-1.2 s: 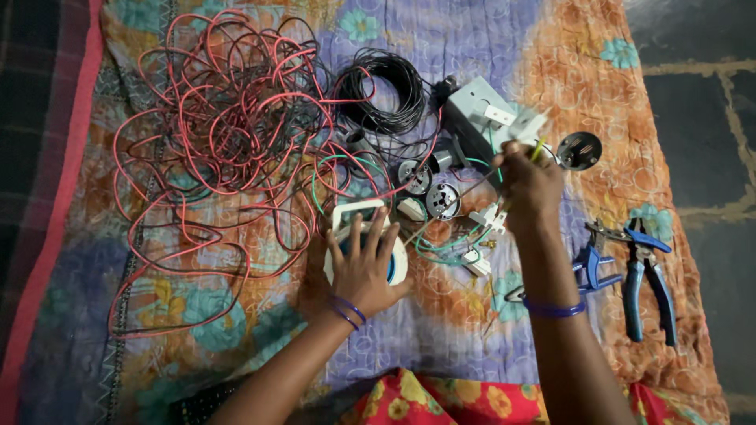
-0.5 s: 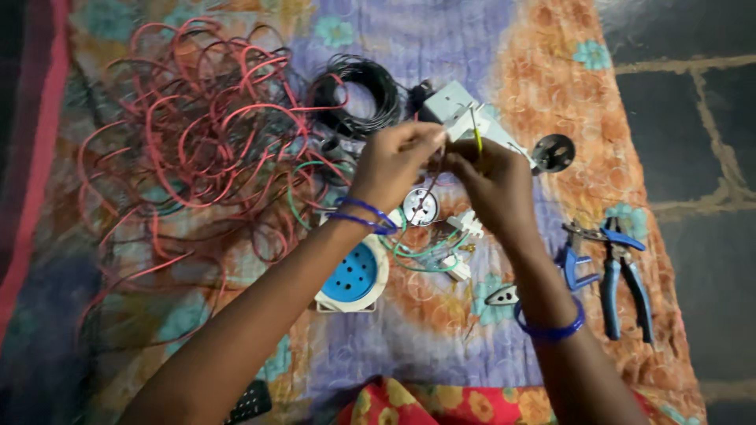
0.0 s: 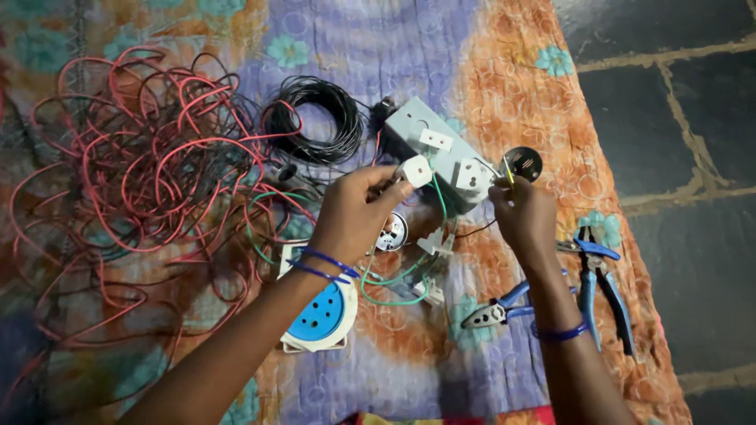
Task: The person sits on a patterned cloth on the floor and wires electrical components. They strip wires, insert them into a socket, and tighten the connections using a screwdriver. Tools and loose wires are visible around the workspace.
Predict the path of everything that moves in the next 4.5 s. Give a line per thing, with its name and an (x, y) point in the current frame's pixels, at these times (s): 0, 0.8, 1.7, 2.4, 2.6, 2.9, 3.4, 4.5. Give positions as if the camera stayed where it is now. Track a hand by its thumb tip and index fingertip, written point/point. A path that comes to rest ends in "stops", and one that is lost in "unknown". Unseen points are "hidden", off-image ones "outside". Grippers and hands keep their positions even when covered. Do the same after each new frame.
yellow screwdriver: (509, 175) (511, 194) (503, 212) (511, 214) (513, 204) (520, 182) (460, 204) (527, 209)
white two-pin plug: (416, 172) (432, 194) (440, 205) (443, 204) (435, 200) (429, 198) (424, 196) (419, 197)
white square socket: (471, 177) (459, 198) (450, 210) (454, 209) (451, 206) (446, 216) (427, 220) (463, 199)
left hand: (408, 188)/(408, 177) (422, 206)/(420, 182) (429, 220)/(434, 197) (427, 224)/(437, 199) (425, 216)/(424, 192) (417, 210)/(412, 188) (415, 207)/(407, 186) (412, 208)/(405, 183)
right hand: (490, 188)/(496, 181) (477, 202)/(480, 203) (461, 217)/(469, 214) (467, 218)/(471, 211) (472, 211)/(475, 204) (485, 187)/(482, 185) (446, 227)/(452, 206) (490, 214)/(488, 206)

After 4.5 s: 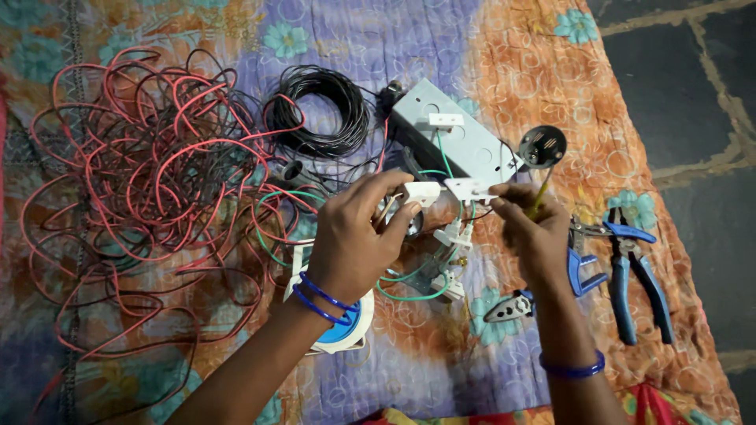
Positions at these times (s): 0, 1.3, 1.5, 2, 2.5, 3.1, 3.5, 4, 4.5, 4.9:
blue and white extension reel: (330, 305) (330, 305) (330, 305) (330, 305) (330, 305) (330, 305) (330, 305) (330, 305) (332, 297) (318, 258)
yellow screwdriver: (540, 196) (460, 270) (488, 260) (533, 234) (498, 218) (470, 223) (466, 217) (460, 181) (503, 232) (488, 240)
white two-pin plug: (422, 192) (425, 194) (413, 191) (399, 170) (390, 172) stops
white square socket: (470, 190) (489, 168) stops
white rectangular switch: (448, 286) (446, 281) (468, 275) (481, 244) (450, 231) (426, 232) (423, 226) (428, 209) (444, 206) (444, 206)
left hand: (415, 204)/(406, 179) (406, 196)/(399, 172) (400, 190)/(391, 164) (389, 182)/(382, 148) (445, 242)/(432, 213) (422, 239)/(417, 229) (419, 232)/(414, 219) (390, 245)/(373, 206) (370, 365)/(377, 287) (353, 315)/(357, 247)
right hand: (500, 203)/(498, 194) (459, 297)/(458, 275) (483, 295)/(485, 279) (502, 246)/(498, 237) (467, 223)/(461, 221) (442, 225)/(439, 232) (437, 221)/(431, 222) (437, 201)/(452, 188) (484, 252)/(490, 243) (470, 261)/(481, 251)

